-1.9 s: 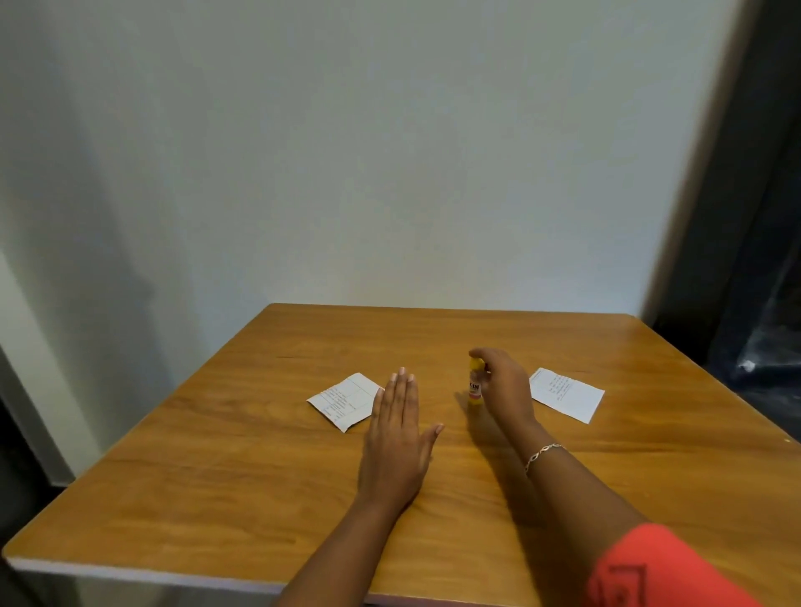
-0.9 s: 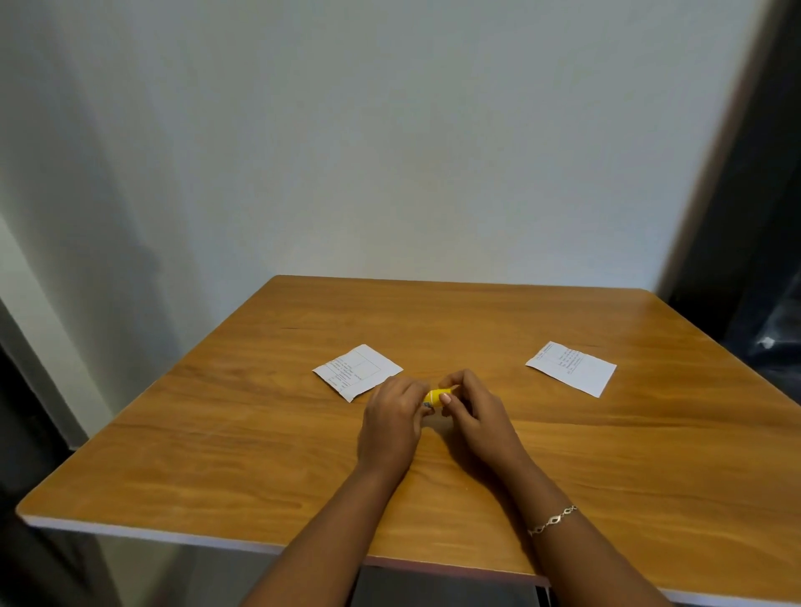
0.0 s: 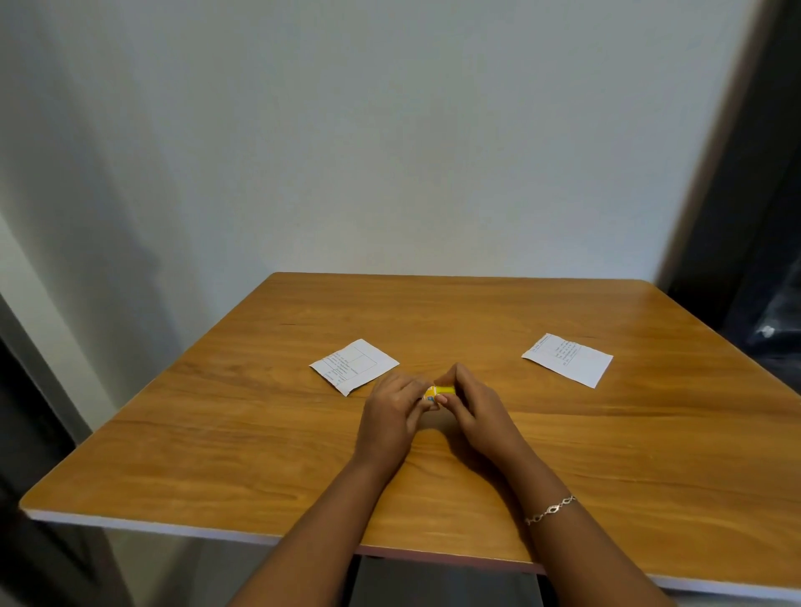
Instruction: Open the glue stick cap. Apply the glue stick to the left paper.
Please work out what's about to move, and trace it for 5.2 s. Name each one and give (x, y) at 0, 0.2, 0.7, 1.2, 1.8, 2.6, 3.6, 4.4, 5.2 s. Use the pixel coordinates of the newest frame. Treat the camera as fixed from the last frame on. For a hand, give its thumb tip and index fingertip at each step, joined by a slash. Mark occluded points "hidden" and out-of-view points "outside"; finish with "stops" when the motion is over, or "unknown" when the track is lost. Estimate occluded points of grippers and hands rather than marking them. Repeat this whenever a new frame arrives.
glue stick: (427, 397) (421, 396) (423, 397) (427, 395) (430, 395) (407, 377) (407, 380) stops
yellow glue stick cap: (444, 392) (442, 389) (446, 392) (448, 391) (450, 392) hidden (478, 397) stops
left hand: (428, 399)/(433, 384) (426, 396)/(426, 386) (427, 401)/(429, 390) (429, 394)/(429, 384) (433, 394)/(432, 385) (416, 381)/(408, 365) (421, 378)/(407, 373) (420, 382)/(421, 376) (421, 383)/(411, 376)
right hand: (437, 394)/(439, 393) (434, 391)/(432, 386) (438, 394)/(438, 392) (441, 397)/(443, 386) (445, 390)/(436, 382) (469, 398)/(465, 386) (402, 417)/(415, 402) (413, 412)/(421, 405) (402, 420)/(409, 402)

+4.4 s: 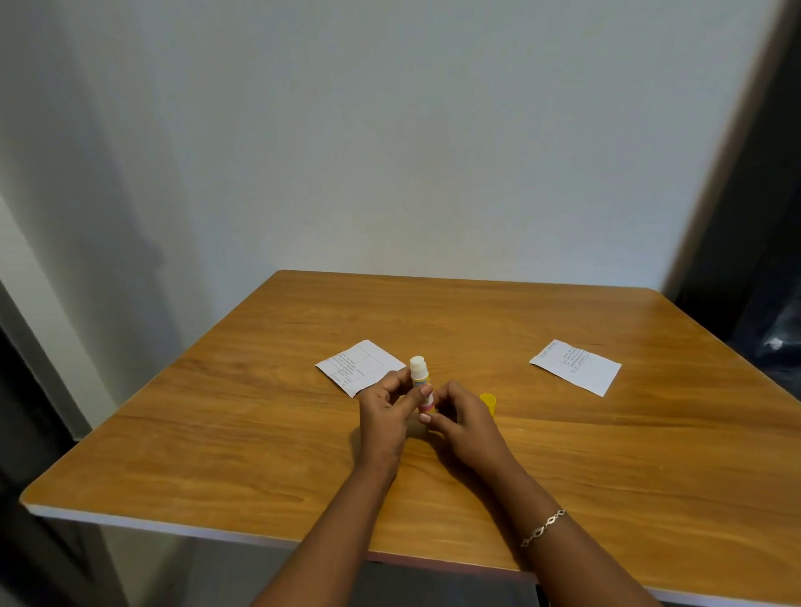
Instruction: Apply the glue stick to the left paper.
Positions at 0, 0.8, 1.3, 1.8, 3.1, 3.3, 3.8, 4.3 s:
right hand: (421, 416)/(429, 409) (410, 424)/(417, 406) (416, 421)/(416, 412) (420, 420)/(419, 408) (419, 424)/(428, 415) (419, 418)/(415, 413) stops

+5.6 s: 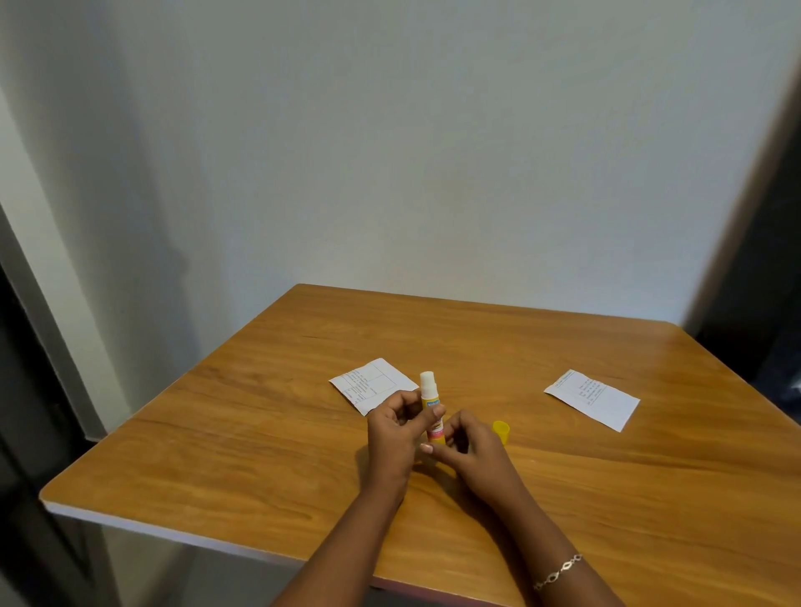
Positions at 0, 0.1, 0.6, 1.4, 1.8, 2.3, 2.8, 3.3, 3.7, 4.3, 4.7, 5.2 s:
glue stick: (432, 408) (434, 407) (434, 408) (437, 404) (463, 407) (464, 400) (428, 359) (378, 370) (374, 371) (403, 375) (430, 378) (449, 371)
white paper slip with writing: (372, 384) (372, 384) (372, 384) (372, 384) (367, 383) (392, 415) (396, 425) stops
left hand: (441, 408)/(433, 403) (441, 408)/(436, 402) (441, 409)/(433, 404) (443, 407)/(444, 400) (417, 380)/(420, 379) (415, 413)/(412, 402) (406, 430)/(399, 401) (408, 430)/(401, 408) (408, 431)/(401, 408) (407, 432)/(401, 404) (406, 429)/(400, 404) (398, 426)/(403, 404)
right hand: (419, 449)/(442, 440) (427, 445)/(437, 440) (422, 449)/(441, 442) (434, 438)/(428, 436) (448, 423)/(443, 410) (457, 419)/(454, 398) (425, 357)/(421, 353) (371, 361)/(378, 373) (366, 364)/(376, 372) (397, 366)/(403, 376) (422, 368)/(430, 380) (438, 378)/(439, 377)

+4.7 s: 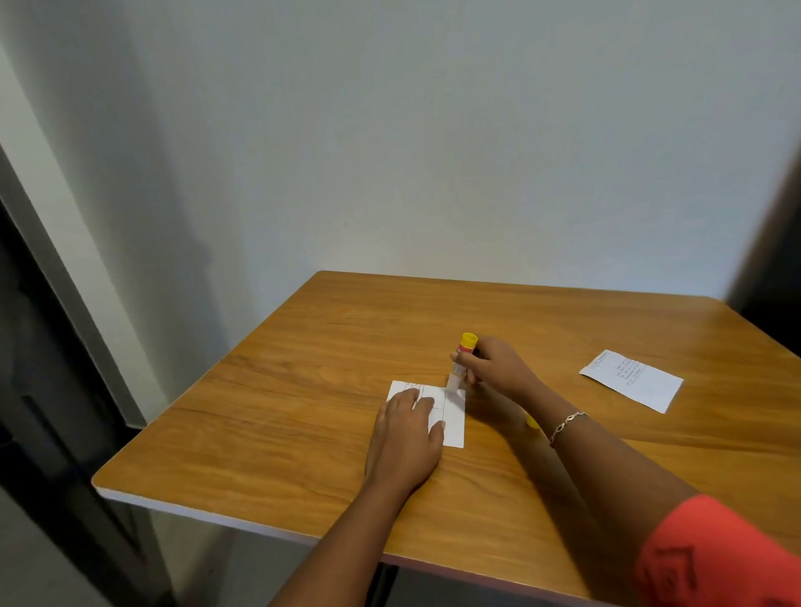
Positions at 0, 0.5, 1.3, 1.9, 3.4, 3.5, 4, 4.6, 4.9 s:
glue stick: (461, 362) (481, 355) (466, 370) (473, 394) (481, 377) (480, 378) (474, 390) (457, 419) (455, 429)
left hand: (439, 414)/(431, 389) (431, 411)/(434, 388) (432, 411)/(433, 389) (433, 412)/(434, 390) (429, 411)/(422, 410) stops
right hand: (453, 352)/(462, 364) (469, 362)/(470, 361) (460, 374)/(463, 373) (466, 399)/(473, 402) (472, 375)/(475, 378) (473, 376)/(476, 380) (466, 392)/(471, 397) (446, 421)/(453, 423) (443, 434)/(447, 433)

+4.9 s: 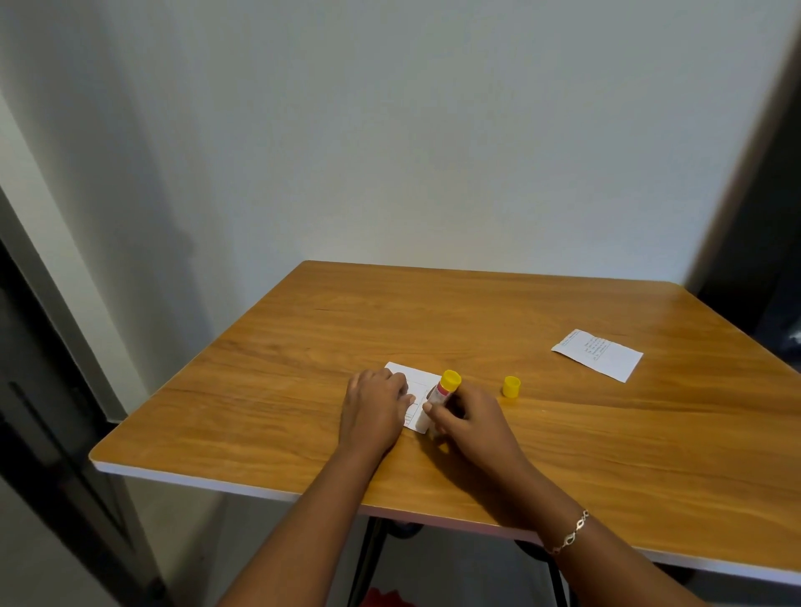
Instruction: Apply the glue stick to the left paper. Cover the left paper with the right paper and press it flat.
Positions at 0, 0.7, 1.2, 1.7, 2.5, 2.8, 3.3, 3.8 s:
glue stick: (437, 398) (470, 374) (458, 367) (448, 370) (422, 402) (438, 397) (537, 379) (546, 370)
white paper slip with writing: (413, 393) (406, 401) (406, 404) (405, 405) (401, 407) (401, 404) (441, 392) (455, 386)
left hand: (411, 386)/(404, 386) (405, 402)/(399, 384) (403, 389)/(396, 379) (403, 389)/(396, 378) (401, 390)/(394, 379) (401, 391)/(393, 383) (418, 388)/(433, 384) (430, 386)/(444, 380)
right hand: (426, 402)/(429, 402) (460, 373)/(459, 381) (449, 366)/(452, 371) (441, 371)/(444, 373) (410, 404)/(414, 406) (427, 401)/(422, 397) (527, 384)/(519, 366) (532, 380)/(538, 359)

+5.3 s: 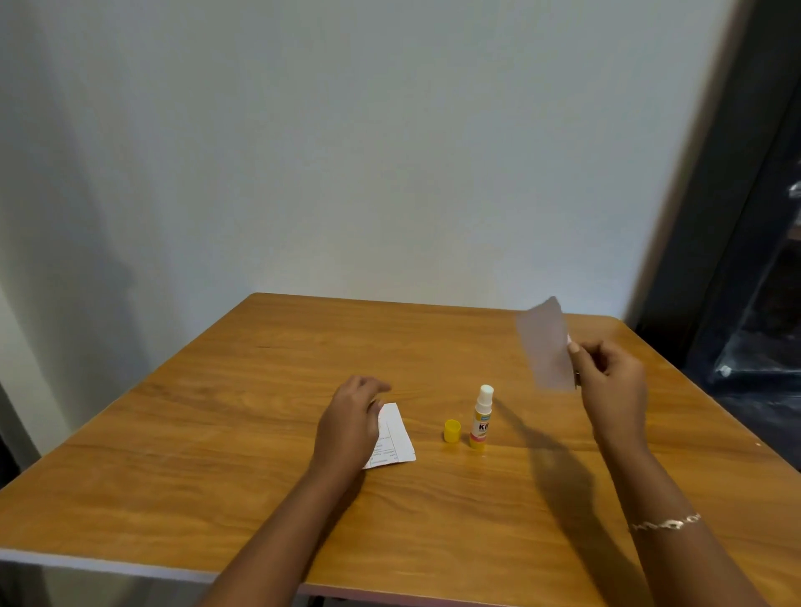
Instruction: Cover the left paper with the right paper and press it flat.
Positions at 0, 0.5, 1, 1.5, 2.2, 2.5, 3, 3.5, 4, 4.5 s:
white paper slip with writing: (387, 437) (387, 437) (387, 437) (335, 437) (327, 463) (353, 395) (322, 457) stops
white paper slip with writing: (547, 345) (404, 402) (381, 451) (388, 462) (381, 443) (377, 444) (376, 439) stops
left hand: (376, 393)/(387, 378) (370, 371)/(373, 368) (345, 392)/(347, 403) (337, 415)/(343, 407) (341, 410)/(343, 394) (342, 416)/(344, 407) (341, 417)/(345, 406) (341, 416)/(346, 407) (340, 414)/(345, 404) (327, 400)/(345, 400)
right hand: (572, 342)/(563, 351) (443, 382)/(434, 398) (414, 437)/(404, 435) (419, 450)/(410, 450) (412, 420)/(404, 421) (411, 427)/(405, 424) (409, 416)/(407, 405) (409, 416)/(406, 407) (408, 417)/(405, 414) (407, 416)/(404, 415)

